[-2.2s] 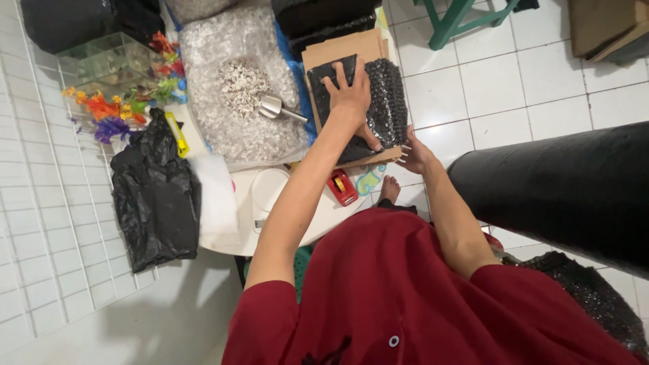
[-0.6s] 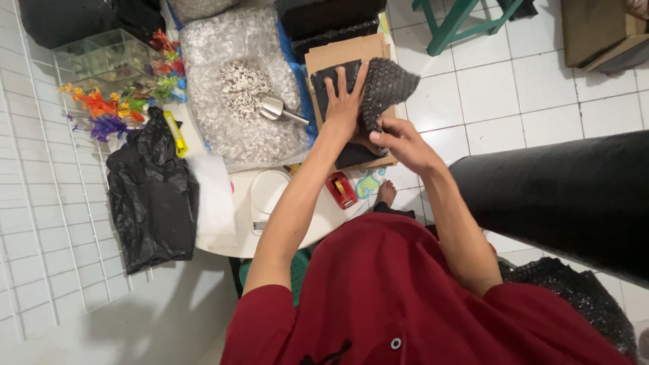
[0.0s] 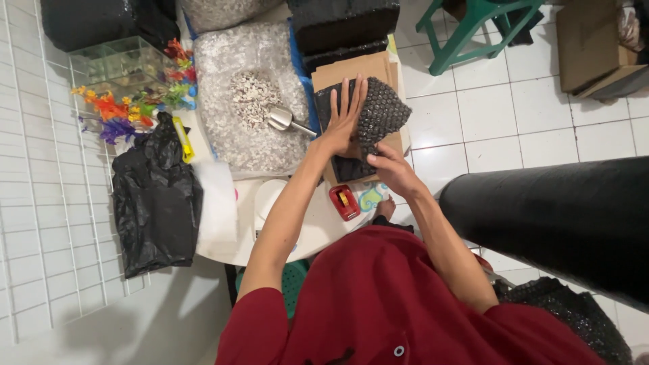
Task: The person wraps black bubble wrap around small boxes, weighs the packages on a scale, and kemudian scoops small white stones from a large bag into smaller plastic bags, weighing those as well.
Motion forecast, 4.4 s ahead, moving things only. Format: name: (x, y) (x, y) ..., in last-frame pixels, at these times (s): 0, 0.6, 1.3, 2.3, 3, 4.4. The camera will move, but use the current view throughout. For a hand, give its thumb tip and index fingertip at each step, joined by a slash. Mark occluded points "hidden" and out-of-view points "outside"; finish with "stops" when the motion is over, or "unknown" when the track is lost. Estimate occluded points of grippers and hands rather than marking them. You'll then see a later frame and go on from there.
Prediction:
left hand: (347, 112)/(373, 79) (381, 165)/(370, 76) (389, 122)/(370, 87) (366, 80)/(344, 73) (336, 84)/(320, 96) (342, 122)/(333, 127)
right hand: (366, 157)/(357, 147) (369, 153)/(366, 149) (337, 166)/(341, 168) (340, 170)/(348, 173) (338, 171)/(347, 172) (333, 114)/(311, 82)

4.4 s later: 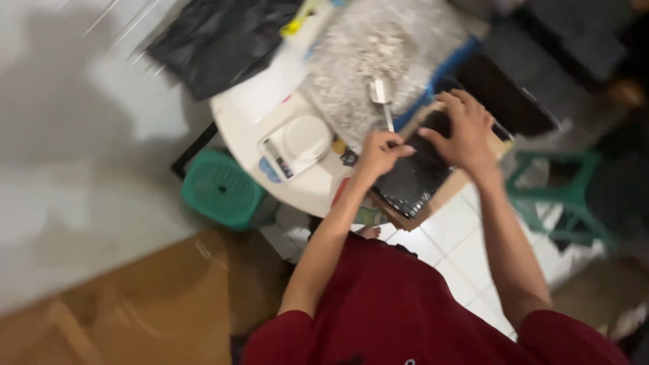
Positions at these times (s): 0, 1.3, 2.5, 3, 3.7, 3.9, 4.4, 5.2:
box wrapped in black bubble wrap: (421, 167) (432, 164) (436, 161) (432, 169) (429, 167) (429, 167) (433, 168) (436, 174)
left hand: (416, 148)/(405, 143) (382, 167)/(383, 173) (400, 167)/(397, 162) (412, 180)/(398, 176) (447, 199)/(411, 159) (447, 194)/(415, 153) (451, 191)/(415, 154) (451, 189)/(422, 163)
right hand: (420, 136)/(437, 97) (425, 128)/(436, 128) (428, 123)/(428, 116) (427, 120)/(429, 115) (427, 123)/(428, 117) (425, 120)/(427, 116) (418, 133)/(411, 123) (341, 211)/(333, 201)

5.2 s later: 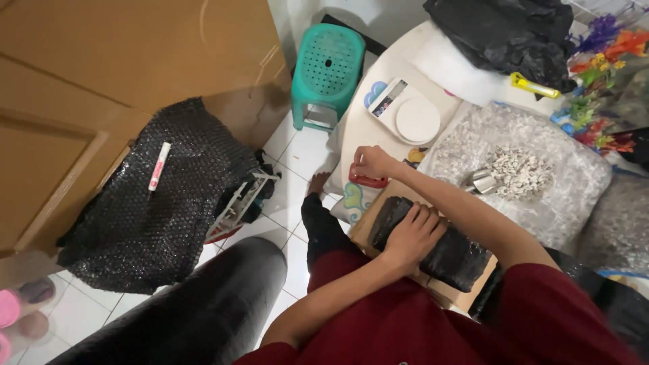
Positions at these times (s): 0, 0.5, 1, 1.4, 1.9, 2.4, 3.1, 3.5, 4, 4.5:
left hand: (416, 265)/(442, 224) (441, 227)/(441, 222) (441, 226)/(443, 223) (442, 231)/(443, 223) (425, 255)/(442, 224) (444, 268)/(445, 221) (415, 270)/(438, 221) (408, 273)/(439, 223) stops
right hand: (351, 173)/(357, 164) (362, 172)/(356, 159) (362, 173)/(358, 168) (354, 177)/(355, 175) (345, 172)/(345, 170) (345, 170)/(344, 165) (351, 145)/(348, 142) (466, 207)/(463, 178) (449, 217)/(450, 214) (439, 217)/(441, 216)

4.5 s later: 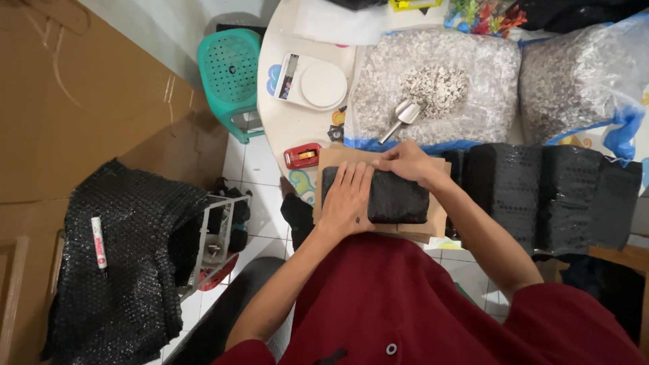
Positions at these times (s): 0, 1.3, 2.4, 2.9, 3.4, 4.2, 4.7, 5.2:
box wrapped in black bubble wrap: (376, 196) (434, 146) (444, 175) (442, 186) (448, 154) (444, 143) (416, 165) (426, 172)
left hand: (371, 229)/(372, 170) (410, 203)/(381, 122) (402, 167)/(410, 142) (418, 167)/(421, 139) (364, 124)/(396, 115) (349, 133)/(371, 108) (352, 144)/(373, 93) (369, 169)/(389, 94)
right hand: (373, 163)/(377, 162) (542, 200)/(505, 115) (456, 213)/(470, 163) (465, 228)/(474, 166) (505, 229)/(518, 165) (471, 190)/(523, 170) (473, 220)/(487, 169) (483, 186)/(486, 184)

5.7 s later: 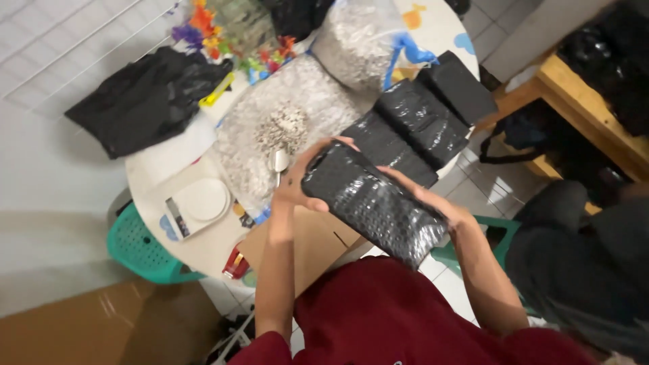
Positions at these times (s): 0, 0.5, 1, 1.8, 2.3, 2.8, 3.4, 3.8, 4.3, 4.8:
box wrapped in black bubble wrap: (373, 203) (461, 165) (458, 76) (448, 89) (440, 91) (437, 89) (437, 89) (437, 89) hidden hidden
left hand: (329, 215)/(342, 141) (356, 150)/(379, 95) (384, 155)/(345, 157) (375, 162)/(341, 160) (351, 164)/(328, 158) (231, 184)/(229, 177) (194, 177)/(194, 170) (189, 144)/(182, 130) (174, 134)/(177, 129) (166, 145)/(168, 142)
right hand: (409, 193)/(376, 170) (480, 193)/(486, 131) (464, 99)/(485, 46) (432, 106)/(448, 77) (437, 88)/(450, 67) (311, 153)/(313, 145) (269, 216)/(273, 207) (228, 207)/(231, 198) (209, 195)/(212, 190) (203, 204)/(222, 191)

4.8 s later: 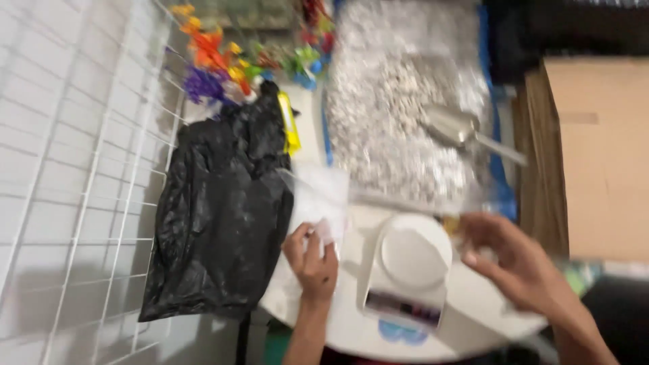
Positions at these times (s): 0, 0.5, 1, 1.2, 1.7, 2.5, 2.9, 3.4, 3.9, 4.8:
small clear plastic bag: (316, 215) (371, 248) (379, 247) (394, 211) (411, 193) (411, 209) (406, 197) (409, 206) (420, 207) (434, 215)
left hand: (324, 234)/(319, 228) (373, 266)/(375, 259) (376, 222)/(376, 207) (385, 203)/(383, 195) (398, 178)/(384, 192) (395, 178)/(386, 182) (407, 199)/(403, 191) (372, 192)/(370, 183) (368, 177)/(367, 174) (380, 167)/(379, 169)
right hand: (469, 257)/(464, 220) (418, 234)/(420, 216) (418, 228)/(406, 213) (436, 211)/(432, 188) (446, 181)/(437, 192) (455, 189)/(448, 196) (417, 225)/(424, 211) (469, 206)/(450, 202) (444, 230)/(412, 227) (420, 213)/(404, 177)

